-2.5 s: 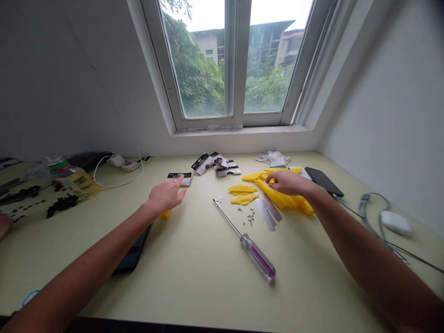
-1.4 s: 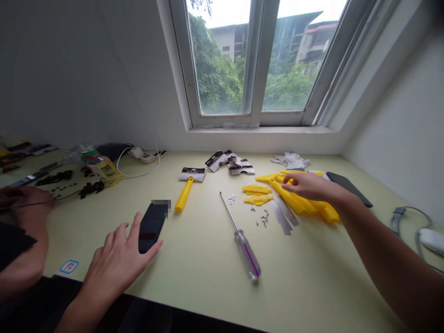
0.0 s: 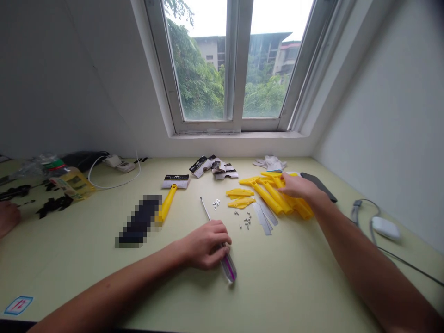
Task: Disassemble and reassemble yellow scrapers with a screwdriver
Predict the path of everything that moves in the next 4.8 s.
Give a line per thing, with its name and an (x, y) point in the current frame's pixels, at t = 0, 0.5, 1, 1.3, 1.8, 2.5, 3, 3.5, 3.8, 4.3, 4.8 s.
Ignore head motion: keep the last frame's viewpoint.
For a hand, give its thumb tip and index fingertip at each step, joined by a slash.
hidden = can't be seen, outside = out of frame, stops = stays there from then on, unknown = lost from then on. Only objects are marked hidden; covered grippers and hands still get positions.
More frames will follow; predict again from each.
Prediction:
screwdriver with clear purple handle: (221, 247) (196, 241) (194, 237) stops
yellow scraper handle: (289, 186) (279, 173) (219, 203) (216, 206) stops
left hand: (226, 252)/(231, 250) (213, 230)/(219, 230) (224, 194)/(227, 197) (221, 198)/(224, 202) (223, 201)/(227, 205) stops
right hand: (279, 189)/(281, 182) (273, 176)/(276, 160) (246, 204)/(245, 201) (262, 210)/(258, 202) (262, 219)/(260, 208) (263, 220)/(262, 209) (263, 224)/(261, 209) (263, 224)/(261, 209) (265, 225)/(263, 212) (266, 225)/(259, 208) (259, 219)/(259, 206)

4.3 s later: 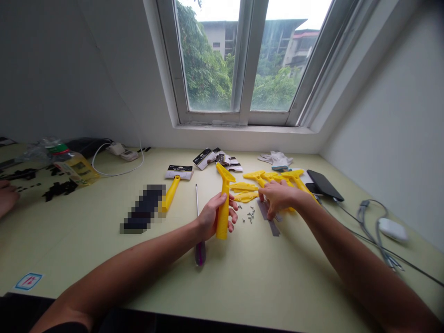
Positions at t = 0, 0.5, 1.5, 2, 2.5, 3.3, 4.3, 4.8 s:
yellow scraper handle: (223, 202) (223, 202) (228, 216) (229, 226) (228, 234) (219, 234) stops
metal scraper blade: hidden (269, 216) (260, 184) (246, 189) (242, 194) (228, 194) stops
yellow scraper clamp plate: (244, 186) (244, 186) (244, 186) (244, 186) (244, 186) (244, 186) (242, 177) (237, 187)
left hand: (228, 194)/(232, 198) (228, 194)/(232, 199) (237, 203)/(239, 204) (243, 209)/(242, 210) (244, 209)/(242, 206) (232, 193)/(228, 200) stops
right hand: (270, 220)/(263, 203) (263, 213)/(264, 201) (254, 179)/(249, 167) (237, 183)/(236, 173) (232, 190)/(230, 176) (250, 186)/(248, 185) (242, 177)/(242, 180) (236, 187)/(235, 185)

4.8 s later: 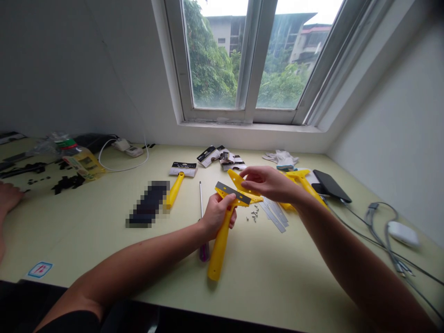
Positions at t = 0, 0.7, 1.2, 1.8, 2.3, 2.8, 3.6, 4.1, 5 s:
yellow scraper clamp plate: (243, 185) (246, 183) (242, 189) (238, 193) (238, 193) (237, 196) (237, 199) stops
left hand: (238, 193)/(232, 200) (238, 194)/(234, 200) (241, 196)/(236, 200) (235, 200)/(236, 202) (234, 199)/(236, 204) (232, 197)/(236, 204) (238, 200)/(237, 200) (243, 199)/(241, 202) (247, 203)/(243, 203)
right hand: (241, 185)/(240, 183) (248, 181)/(244, 184) (243, 191)/(238, 183) (237, 192)/(231, 187) (238, 192)/(232, 189) (236, 193)/(236, 194) (236, 194)/(236, 188) (235, 193)/(237, 196) (237, 193)/(237, 195)

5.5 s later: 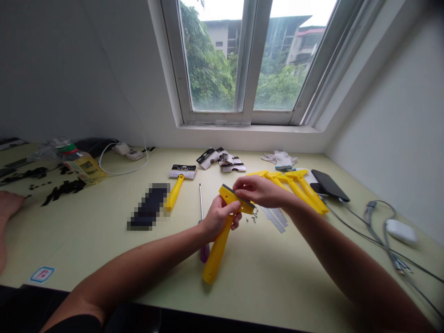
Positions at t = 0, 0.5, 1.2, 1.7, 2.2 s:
yellow scraper handle: (223, 236) (222, 237) (222, 237) (224, 228) (223, 224)
metal scraper blade: (239, 195) (239, 196) (236, 195) (228, 188) (225, 183)
yellow scraper clamp plate: (237, 201) (236, 201) (233, 199) (227, 193) (225, 188)
left hand: (242, 203)/(238, 202) (243, 203)/(240, 202) (239, 200)/(236, 202) (235, 193)/(228, 197) (236, 189)/(229, 193)
right hand: (237, 194)/(236, 196) (236, 195)/(231, 194) (245, 187)/(237, 184) unknown

